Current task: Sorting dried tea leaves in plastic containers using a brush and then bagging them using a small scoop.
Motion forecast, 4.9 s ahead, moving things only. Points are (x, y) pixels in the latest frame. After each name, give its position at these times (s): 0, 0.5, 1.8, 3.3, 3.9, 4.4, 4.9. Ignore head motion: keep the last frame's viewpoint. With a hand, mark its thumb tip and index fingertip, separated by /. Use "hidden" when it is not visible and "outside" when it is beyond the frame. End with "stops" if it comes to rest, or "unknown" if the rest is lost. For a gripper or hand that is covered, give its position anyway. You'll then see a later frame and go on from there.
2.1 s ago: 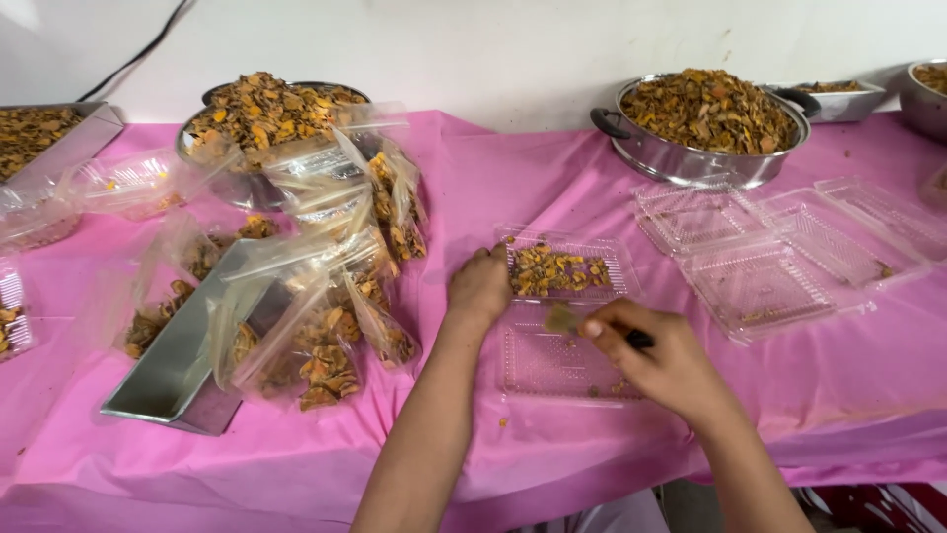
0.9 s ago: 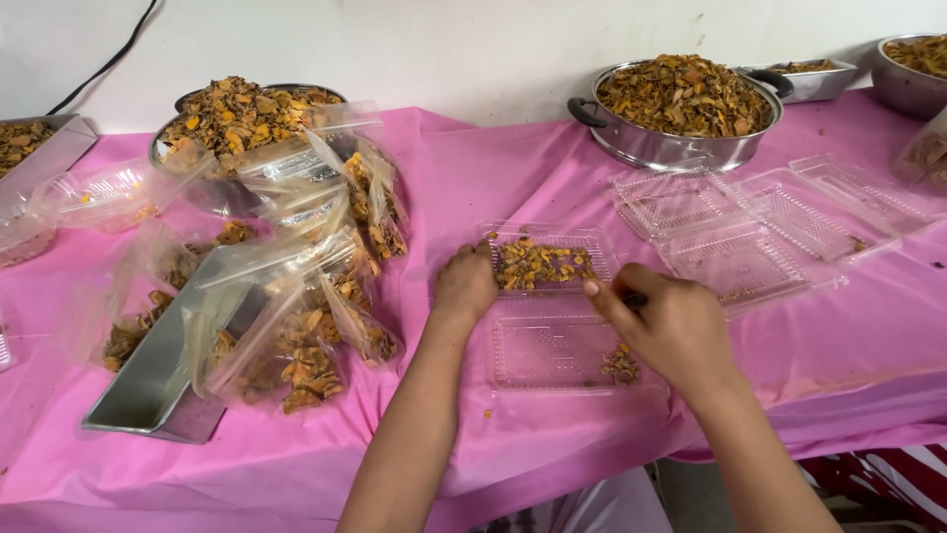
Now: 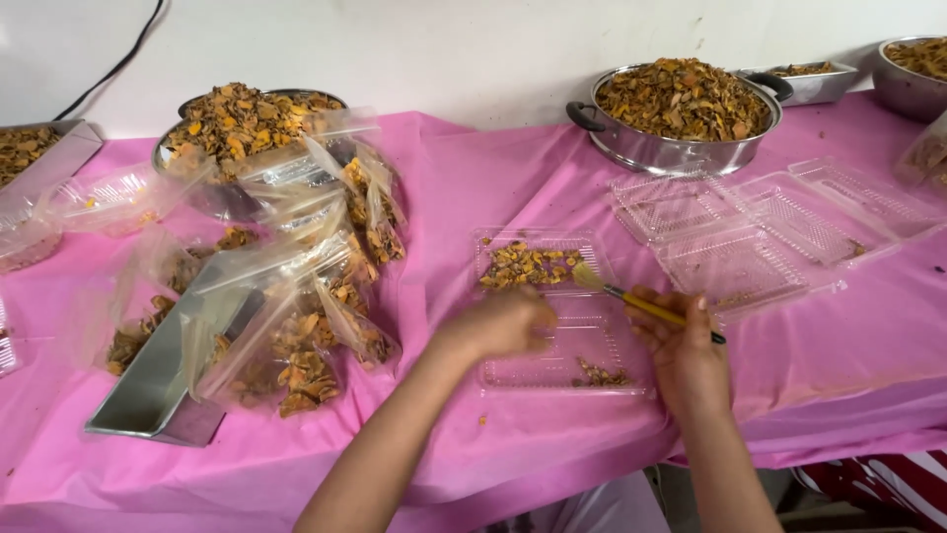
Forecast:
yellow-handled brush: (645, 305) (638, 302) (669, 324) (659, 386) (703, 396) (625, 361) (640, 331)
left hand: (548, 344)/(558, 324) (597, 384)/(612, 368) (593, 343)/(571, 347) (577, 333)/(587, 332) (483, 268)/(507, 256) (540, 333)/(546, 331) (552, 375)/(537, 368)
right hand: (701, 298)/(660, 303) (700, 295)/(658, 303) (717, 334)/(683, 328) (674, 409)/(656, 399) (734, 421)/(710, 407) (628, 371)/(618, 357) (690, 336)/(659, 338)

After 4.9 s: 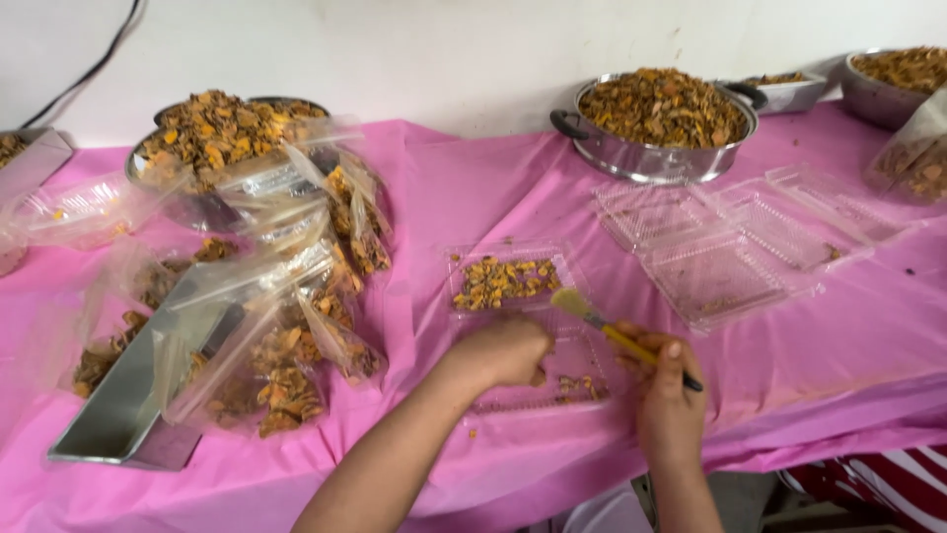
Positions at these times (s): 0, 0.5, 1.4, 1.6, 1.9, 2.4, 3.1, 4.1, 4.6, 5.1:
yellow-handled brush: (624, 341) (626, 338) (664, 354) (637, 399) (628, 402) (634, 392) (625, 340) (622, 338) stops
left hand: (538, 387)/(523, 380) (555, 401)/(589, 361) (573, 337)/(581, 337) (561, 320)/(576, 324) (566, 320)/(574, 322) (562, 318)/(577, 317) (533, 314)/(542, 322) (579, 375)/(601, 376) (571, 389)/(608, 396) (580, 401)/(613, 398)
right hand: (674, 344)/(643, 347) (675, 342)/(646, 344) (719, 380)/(691, 369) (671, 417)/(651, 418) (647, 411)/(627, 402) (657, 436)/(642, 415) (665, 347)/(640, 349) (660, 345)/(637, 347) (654, 348)/(633, 349) (651, 347)/(630, 350)

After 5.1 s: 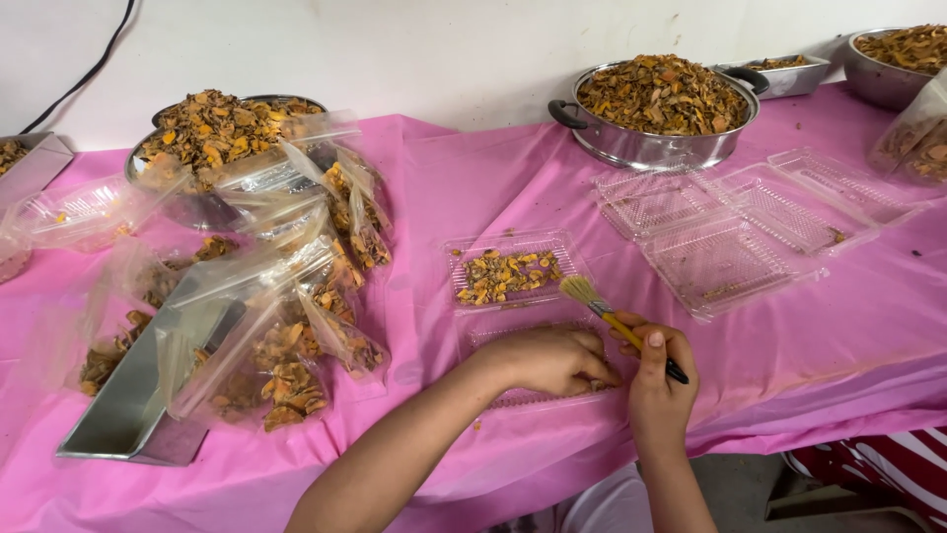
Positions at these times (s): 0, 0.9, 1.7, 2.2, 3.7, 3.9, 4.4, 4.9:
yellow-handled brush: (621, 329) (619, 329) (639, 331) (668, 375) (631, 371) (607, 365) (644, 381) (673, 380)
left hand: (586, 389)/(620, 386) (586, 386)/(615, 387) (589, 370)/(586, 375) (578, 309)/(590, 305) (556, 299)/(576, 293) (551, 298)/(568, 276) (546, 286)/(563, 280) (558, 347)/(575, 325)
right hand: (657, 333)/(636, 337) (648, 334)/(632, 337) (673, 338)/(654, 339) (717, 404)/(688, 393) (642, 389)/(628, 376) (614, 395)/(608, 387) (658, 401)/(643, 394) (693, 401)/(679, 392)

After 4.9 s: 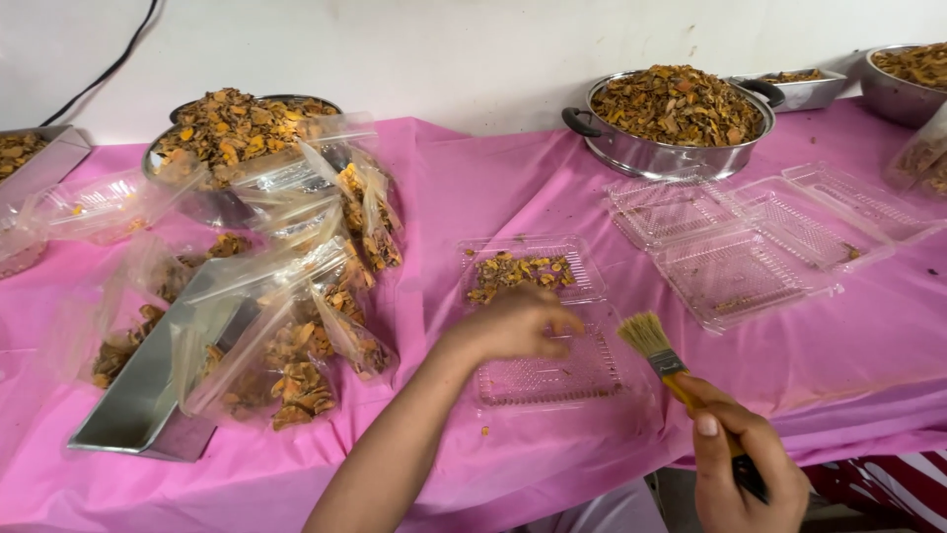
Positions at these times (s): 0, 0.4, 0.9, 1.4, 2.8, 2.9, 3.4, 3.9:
yellow-handled brush: (684, 392) (640, 366) (641, 372) (645, 367) (755, 301) (745, 300) stops
clear clamshell container with leaves: (537, 311) (537, 311) (537, 311) (537, 311) (537, 311) (537, 311) (530, 301) (540, 284)
left hand: (565, 355)/(582, 333) (550, 352)/(553, 368) (580, 389)/(604, 396) (595, 390)/(611, 397) (503, 276)/(504, 276) (504, 279)/(503, 279) (452, 283)/(464, 258) (487, 311)/(489, 323)
right hand: (703, 415)/(689, 405) (645, 391)/(638, 386) (651, 397)/(645, 392) (653, 392)/(647, 387) (745, 313)/(749, 305) (727, 318)/(739, 296) (654, 349)/(650, 327) (641, 350)/(643, 334)

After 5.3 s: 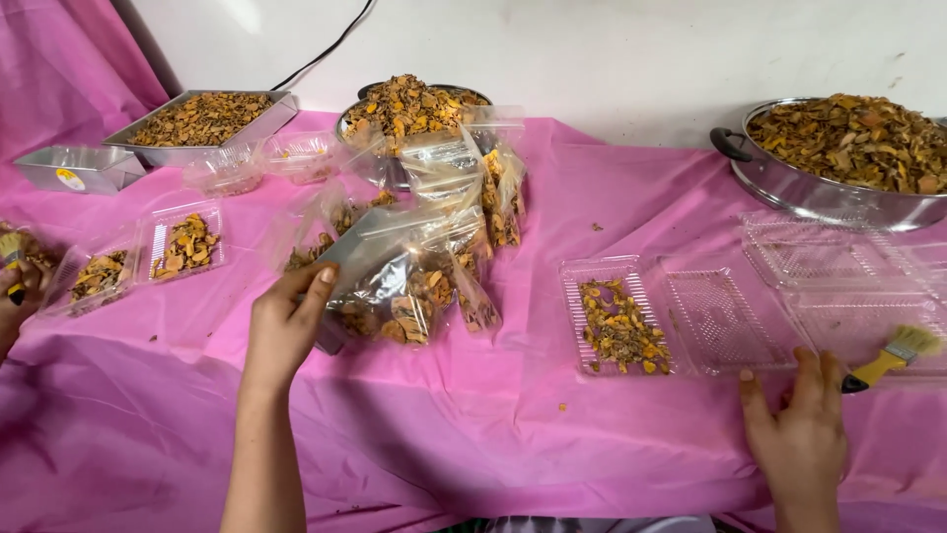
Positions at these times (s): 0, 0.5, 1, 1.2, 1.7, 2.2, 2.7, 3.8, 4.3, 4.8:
zip bag filled with dried leaves: (388, 296) (388, 329) (403, 317) (410, 308) (388, 345) stops
empty clear zip bag: hidden hidden hidden hidden hidden (331, 245) (551, 331) (586, 384) (585, 387) (712, 478)
left hand: (329, 274)/(335, 269) (299, 300)/(317, 265) (343, 303)/(353, 291) (337, 299)/(341, 277) (322, 299)/(329, 316) (255, 254)/(266, 270) (433, 341)/(433, 339) (627, 452)/(639, 439) (678, 484)/(704, 484) (657, 477)/(715, 414)
right hand: (747, 381)/(805, 351) (745, 381)/(797, 353) (743, 380)/(791, 353) (741, 381)/(790, 354) (742, 381)/(792, 352) (757, 375)/(796, 358) (736, 446)/(756, 364) (639, 462)/(606, 445) (688, 479)/(689, 449) (700, 496)/(689, 496)

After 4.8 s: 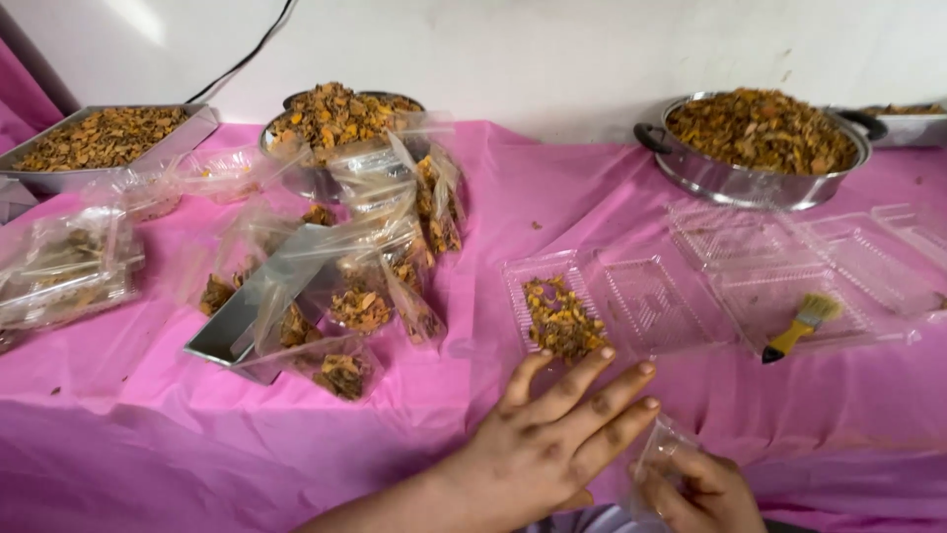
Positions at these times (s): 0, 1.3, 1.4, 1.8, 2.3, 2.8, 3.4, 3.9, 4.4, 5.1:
empty clear zip bag: (660, 459) (635, 431) (644, 436) (674, 441) (527, 420) (533, 356) (557, 306) (563, 289) (563, 293) (556, 290)
left hand: (605, 470)/(651, 402) (625, 440)/(623, 376) (619, 424)/(633, 382) (647, 479)/(623, 371) (613, 448)/(620, 393) (571, 417)/(513, 293) (579, 338)/(537, 278) (577, 321)/(547, 254) (578, 330)/(550, 264) (581, 324)/(556, 257)
right hand: (651, 479)/(640, 480) (638, 469)/(646, 477) (637, 474)/(642, 458) (696, 474)/(675, 469) unknown

